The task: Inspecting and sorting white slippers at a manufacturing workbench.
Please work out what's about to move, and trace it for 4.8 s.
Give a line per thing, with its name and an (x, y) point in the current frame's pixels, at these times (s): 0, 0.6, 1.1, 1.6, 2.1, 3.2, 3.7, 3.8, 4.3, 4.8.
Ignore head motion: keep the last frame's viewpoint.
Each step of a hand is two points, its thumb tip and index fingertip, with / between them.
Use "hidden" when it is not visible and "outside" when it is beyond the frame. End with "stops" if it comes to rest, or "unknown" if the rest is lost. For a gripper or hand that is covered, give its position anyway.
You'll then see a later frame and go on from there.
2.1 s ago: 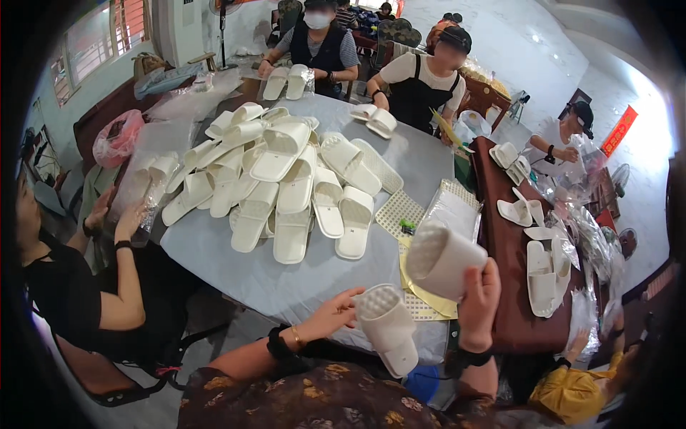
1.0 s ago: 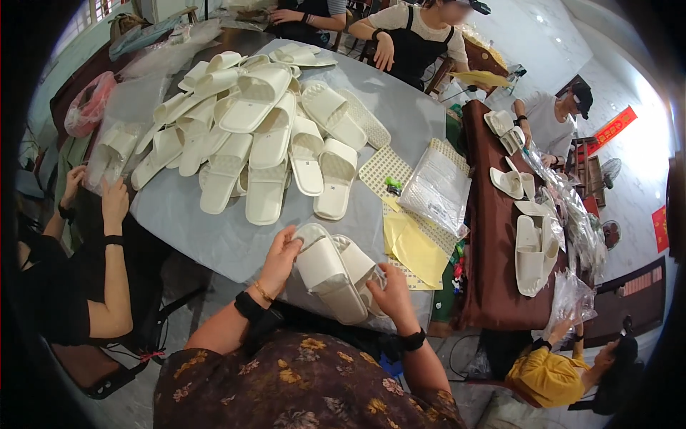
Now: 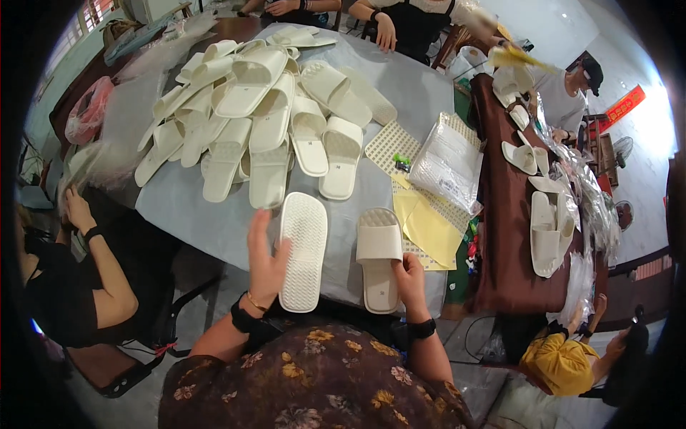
white slipper: (302, 252) (285, 220) (315, 250) (325, 226) stops
white slipper: (379, 257) (369, 256) (366, 251) (367, 238) (370, 229) (368, 228) (368, 226) (369, 224) (366, 239) (363, 234)
left hand: (290, 245)/(268, 214) (289, 263)/(286, 223) (304, 255)/(294, 223) (333, 264)/(339, 244) (362, 284)/(364, 246) (363, 284)/(365, 247) (365, 283)/(366, 245) (365, 282)/(366, 244) (352, 275)/(350, 254) (366, 262)/(347, 238)
right hand: (394, 257)/(393, 260) (390, 259)/(392, 258) (388, 251)/(388, 255) (385, 249)/(390, 244) (371, 270)/(372, 269) (374, 253)/(378, 251) (377, 249)/(382, 248) (377, 247)/(383, 246) (388, 250)/(391, 246) (489, 242)/(458, 212)

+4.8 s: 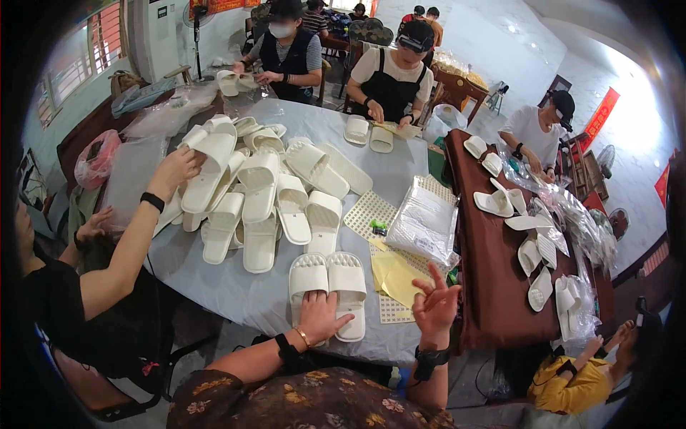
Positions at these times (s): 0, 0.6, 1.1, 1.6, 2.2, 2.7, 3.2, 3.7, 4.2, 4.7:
white slipper: (310, 287) (237, 200) (202, 156) stops
white slipper: (346, 293) (283, 206) (235, 153) stops
white slipper: (540, 290) (540, 290) (540, 290) (540, 290) (540, 290) (539, 291) (516, 295) (511, 287) (500, 282) (370, 296)
white slipper: (530, 257) (530, 257) (530, 257) (530, 257) (530, 257) (530, 257) (530, 257) (513, 262) (506, 253) (403, 266)
left hand: (350, 317)/(332, 297) (288, 220)/(264, 206) (305, 265)/(299, 242) (316, 320)/(312, 301) (315, 318)/(310, 300) (323, 323)/(320, 304) (319, 320)/(315, 300) (322, 321)/(315, 302) (327, 320)/(320, 301) (349, 329)/(338, 291)
right hand: (461, 287)/(430, 265) (398, 306)/(391, 304) (402, 308)/(397, 305) (501, 273)/(500, 268) (538, 301)/(543, 301) (533, 300)/(530, 303) (503, 308)/(502, 319) (518, 273)/(530, 265) (511, 264)/(509, 264) (408, 299)/(407, 278)

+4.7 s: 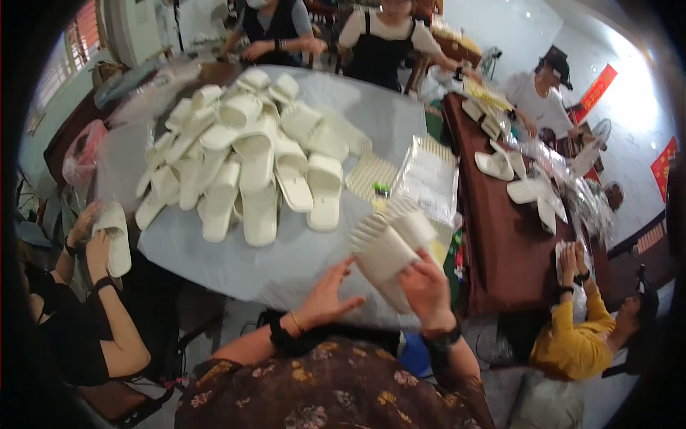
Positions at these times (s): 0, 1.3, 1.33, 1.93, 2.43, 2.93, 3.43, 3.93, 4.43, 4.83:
white slipper: (382, 261) (314, 265) stops
white slipper: (413, 228) (360, 258) (360, 258) (354, 251) (350, 250) (349, 249) (346, 249) (346, 247) (349, 250) (351, 249)
left hand: (361, 296)/(346, 257) (344, 309)/(341, 288) (344, 309)/(341, 288) (351, 303)/(354, 284) (350, 303)/(355, 284) (352, 301)/(355, 283) (352, 303)/(356, 285) (353, 302)/(356, 284) (351, 300)/(356, 283) (334, 309)/(339, 298)
right hand: (419, 263)/(416, 241) (363, 306)/(369, 286) (363, 306)/(369, 286) (369, 299)/(370, 289) (370, 299)/(370, 290) (370, 290)/(370, 286) (371, 277)/(372, 276) (367, 270)/(370, 266) (376, 268)/(381, 265) (366, 281)/(382, 264)

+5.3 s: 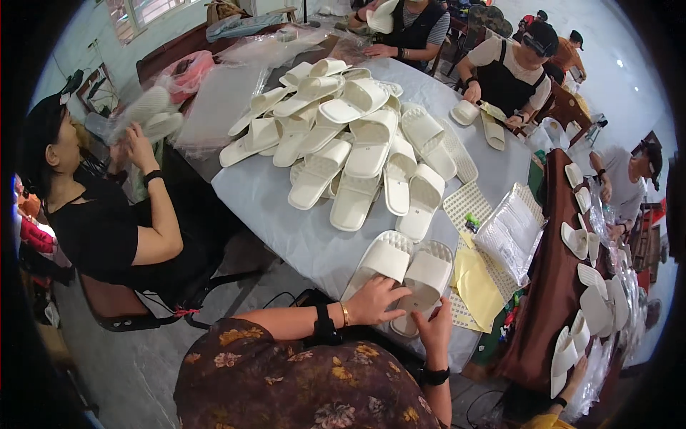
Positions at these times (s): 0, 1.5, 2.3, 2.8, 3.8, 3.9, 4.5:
white slipper: (377, 270) (349, 209) (420, 247) (418, 250) hidden hidden (428, 296)
white slipper: (423, 284) (397, 242) (439, 287) (430, 292) (427, 297) (428, 297) (417, 283)
left hand: (403, 313)/(404, 293) (350, 253)/(365, 237) (415, 308)/(428, 271) (411, 309)/(427, 276) (421, 302)/(427, 279) (422, 303)/(428, 280) (407, 293)/(417, 275)
right hand: (416, 313)/(439, 299) (419, 311)/(422, 304) (403, 320)/(403, 303) (403, 327)/(404, 305) (411, 311)/(409, 298) (412, 309)/(408, 297) (422, 307)/(438, 287)

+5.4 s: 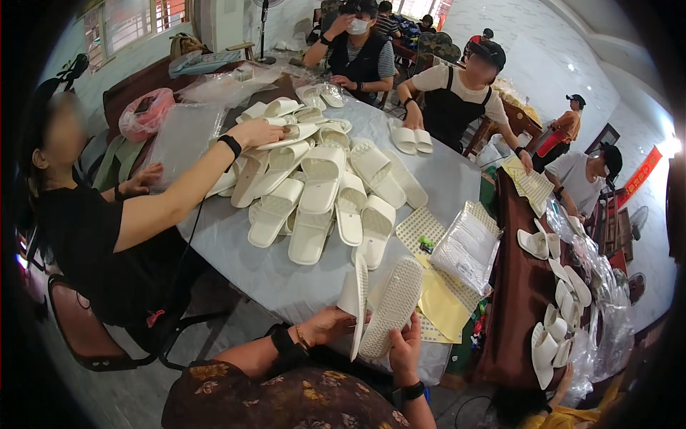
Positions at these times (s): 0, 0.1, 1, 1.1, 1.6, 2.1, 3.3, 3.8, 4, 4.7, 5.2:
white slipper: (392, 308) (393, 308) (391, 285) (391, 274) (269, 123) hidden hidden hidden hidden hidden hidden
white slipper: (355, 300) (355, 301) (359, 296) (360, 288) (297, 127) hidden hidden hidden hidden hidden hidden
pair of white slippers: (548, 345) (548, 345) (548, 345) (548, 345) (548, 345) (548, 345) (530, 329) (540, 332) (539, 320) (524, 313) (528, 316)
left hand: (355, 311)/(364, 309) (355, 312)/(365, 309) (359, 303)/(368, 302) (357, 295)/(364, 288) (285, 142)/(268, 128) (283, 241)/(285, 234) (315, 285)/(319, 279) (317, 284)/(320, 279) (323, 283)/(326, 278) (305, 279)/(309, 274) (304, 278)/(308, 272)
right hand: (392, 330)/(409, 308) (392, 331)/(408, 309) (377, 328)/(391, 309) (378, 328)/(387, 312) (379, 328)/(378, 321) (388, 327)/(385, 320) (532, 339)/(541, 335) (538, 331)/(554, 325) (544, 320)/(547, 318) (531, 321)/(539, 317) (539, 322)/(553, 326)

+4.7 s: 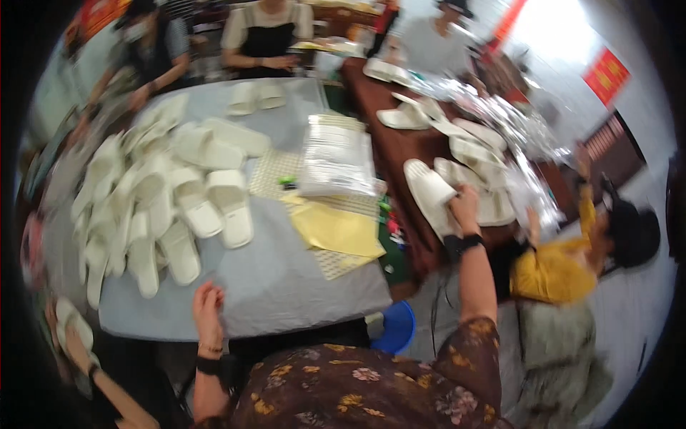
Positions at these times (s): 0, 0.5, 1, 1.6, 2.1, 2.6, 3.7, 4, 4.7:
pair of white slippers: (442, 191) (450, 191) (434, 186) (460, 156) (428, 163) (273, 276) (268, 278) (268, 278) (273, 272)
white slipper: (230, 208) (230, 208) (230, 208) (230, 208) (230, 208) (230, 208) (229, 206) (239, 209) (217, 179)
white slipper: (195, 203) (195, 203) (195, 203) (195, 203) (195, 203) (195, 203) (195, 203) (187, 169) (170, 147)
white slipper: (155, 195) (155, 195) (155, 195) (155, 195) (155, 195) (155, 193) (132, 155) stops
left hand: (213, 290)/(214, 283) (213, 289)/(213, 281) (212, 287)/(212, 280) (216, 290)/(217, 284) (238, 277)/(228, 254) (211, 248)/(192, 212) (238, 207)/(240, 188) (235, 193)/(231, 182) (202, 168)/(199, 166)
right hand: (455, 195)/(461, 187) (464, 191)/(482, 187) (447, 181)/(461, 168) (466, 154)/(473, 144) (444, 160)/(450, 142) (304, 265)/(303, 248) (294, 279)/(287, 259) (296, 281)/(288, 260) (296, 285)/(286, 264)

